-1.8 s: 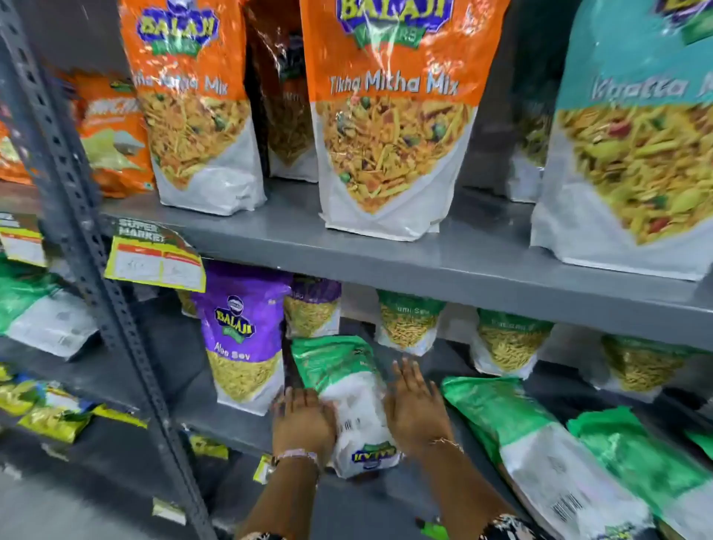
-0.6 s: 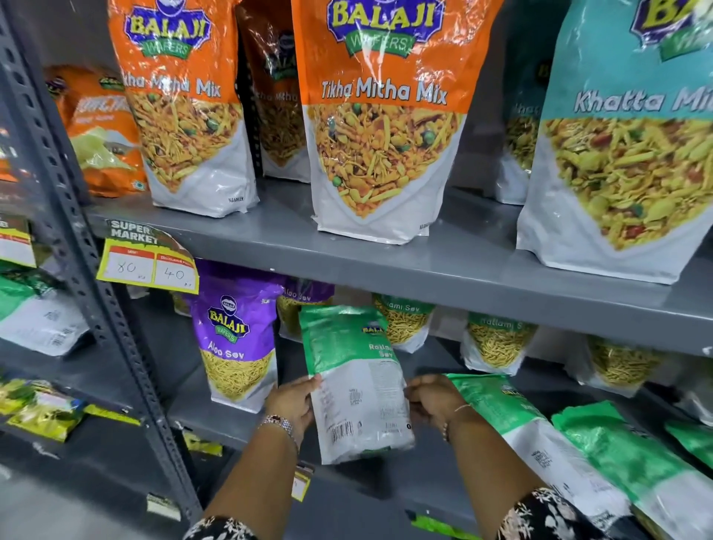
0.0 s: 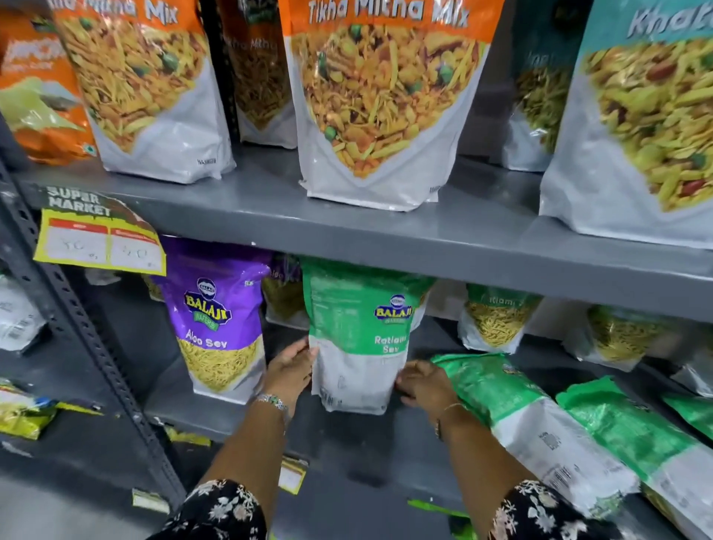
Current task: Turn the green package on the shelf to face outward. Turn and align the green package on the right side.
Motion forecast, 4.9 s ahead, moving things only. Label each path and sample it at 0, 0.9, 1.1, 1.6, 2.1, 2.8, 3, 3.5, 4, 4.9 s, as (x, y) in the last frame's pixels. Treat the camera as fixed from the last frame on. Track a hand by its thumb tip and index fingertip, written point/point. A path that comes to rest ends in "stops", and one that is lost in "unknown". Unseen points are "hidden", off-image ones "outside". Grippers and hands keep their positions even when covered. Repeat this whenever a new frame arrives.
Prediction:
green Balaji Ratlami Sev pouch: (360, 337) (357, 342) (363, 340) (374, 348) (353, 337) (341, 339) stops
green Balaji Ratlami Sev pouch: (540, 434) (540, 434) (540, 434) (540, 434) (540, 434) (540, 434) (540, 434) (558, 445) (513, 431) (497, 360)
green Balaji Ratlami Sev pouch: (646, 451) (646, 451) (646, 451) (646, 451) (646, 451) (646, 451) outside outside outside outside
left hand: (316, 353)/(319, 343) (336, 443)/(356, 421) (337, 433)/(363, 425) (313, 391)/(316, 368) (301, 372)/(308, 372) (319, 404)/(307, 405) (397, 442)/(389, 431) (505, 444)/(503, 457) (450, 418)/(455, 425) (441, 400)/(463, 378)
right hand: (397, 382)/(399, 376) (350, 440)/(371, 374) (346, 426)/(387, 377) (395, 391)/(389, 370) (392, 401)/(391, 396) (504, 407)/(491, 378) (587, 425)/(582, 425) (611, 423)/(614, 433) (550, 431)/(548, 432) (543, 424)/(529, 395)

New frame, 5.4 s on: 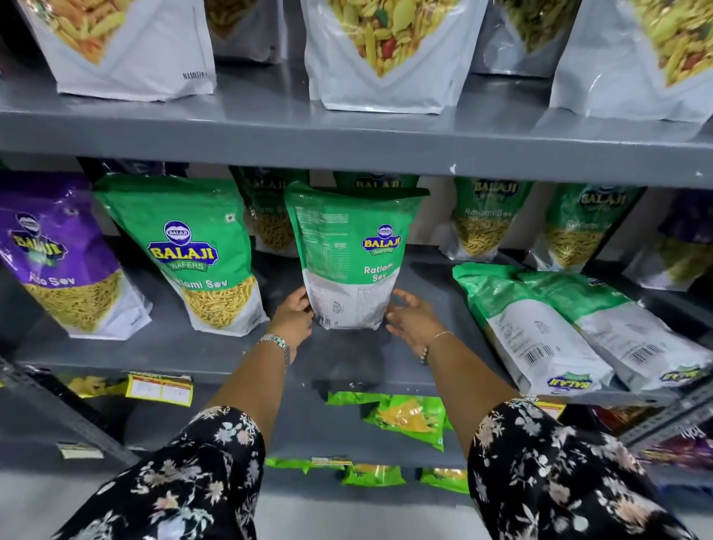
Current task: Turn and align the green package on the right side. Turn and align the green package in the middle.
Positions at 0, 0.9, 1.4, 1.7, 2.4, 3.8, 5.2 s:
green Balaji Ratlami Sev pouch: (352, 258) (352, 274) (361, 269) (361, 262) (336, 266) stops
green Balaji Ratlami Sev pouch: (529, 328) (529, 328) (529, 328) (529, 328) (529, 328) (482, 277) (504, 274)
left hand: (309, 318)/(313, 286) (324, 368)/(330, 323) (298, 347)/(305, 313) (310, 305)/(314, 281) (310, 341)/(309, 326) (431, 292)/(439, 292) (437, 357)/(476, 332)
right hand: (390, 317)/(390, 293) (323, 343)/(363, 299) (367, 338)/(375, 303) (398, 324)/(397, 302) (448, 313)/(441, 290) (519, 295)/(519, 292) (468, 333)/(507, 315)

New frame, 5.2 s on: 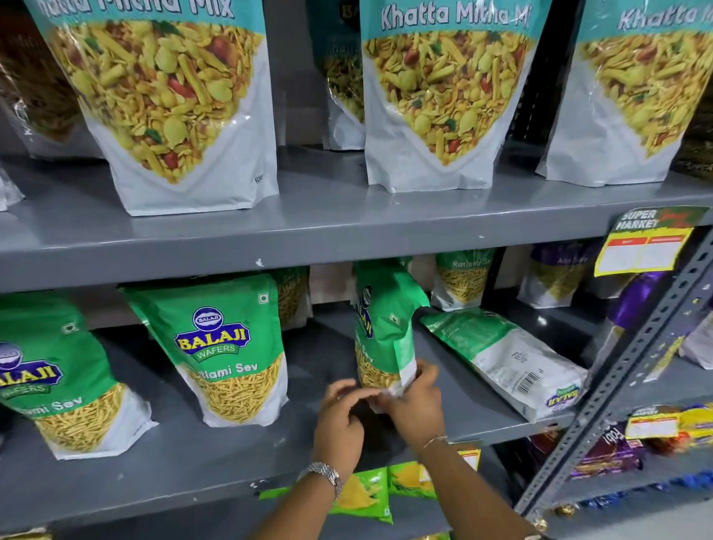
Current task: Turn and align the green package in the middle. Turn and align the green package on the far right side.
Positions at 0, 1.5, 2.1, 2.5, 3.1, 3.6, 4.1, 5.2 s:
green Balaji Ratlami Sev pouch: (387, 331) (376, 321) stops
green Balaji Ratlami Sev pouch: (510, 362) (492, 359) (487, 366) (489, 313) (491, 316) (494, 313) (509, 314) (519, 319)
left hand: (343, 429)/(377, 393) (392, 422)/(398, 403) (448, 368)/(450, 373) (446, 333)/(442, 326) (453, 346)/(448, 345) (470, 376)/(478, 352) (459, 394)/(477, 370) (478, 360)/(485, 351)
right hand: (370, 395)/(407, 367) (523, 348)/(531, 358) (524, 374)/(519, 377) (533, 336)/(530, 323) (529, 389)/(529, 375) (474, 386)/(519, 358) (523, 377)/(541, 368) (533, 375)/(541, 356)

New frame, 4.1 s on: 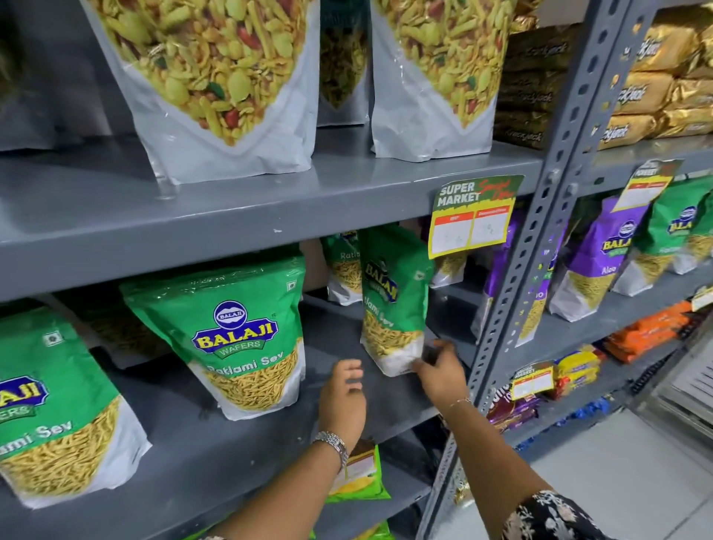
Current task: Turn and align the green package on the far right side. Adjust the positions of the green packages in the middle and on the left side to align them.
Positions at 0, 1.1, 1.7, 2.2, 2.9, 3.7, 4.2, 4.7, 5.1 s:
green Balaji Ratlami Sev pouch: (53, 410) (53, 410) (53, 410) (53, 410) (53, 410) (53, 410) (53, 410) outside outside
green Balaji Ratlami Sev pouch: (232, 336) (232, 336) (232, 336) (232, 336) (241, 347) (254, 347) (268, 345) stops
left hand: (348, 396)/(364, 367) (367, 354)/(374, 344) (359, 347)/(366, 349) (340, 387)/(336, 368) (228, 419)/(225, 374) (238, 423)/(230, 377) outside/(79, 499) outside outside/(5, 483)
right hand: (411, 363)/(429, 350) (421, 359)/(430, 338) (415, 364)/(430, 335) (427, 373)/(436, 361) (285, 403)/(295, 357) (286, 404)/(311, 356) (187, 524)/(218, 454) (108, 490)/(120, 427) (108, 516)/(118, 442)

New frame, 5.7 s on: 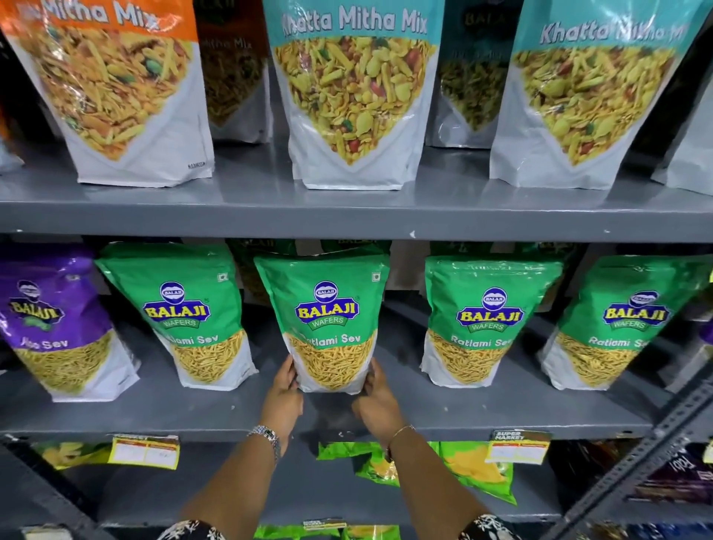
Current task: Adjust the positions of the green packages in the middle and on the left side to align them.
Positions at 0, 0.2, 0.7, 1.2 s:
left hand: (295, 404)/(292, 355) (275, 419)/(270, 383) (146, 390)/(137, 360) (169, 393)/(167, 355)
right hand: (356, 401)/(360, 358) (357, 422)/(367, 399) (226, 393)/(242, 359) (209, 409)/(236, 352)

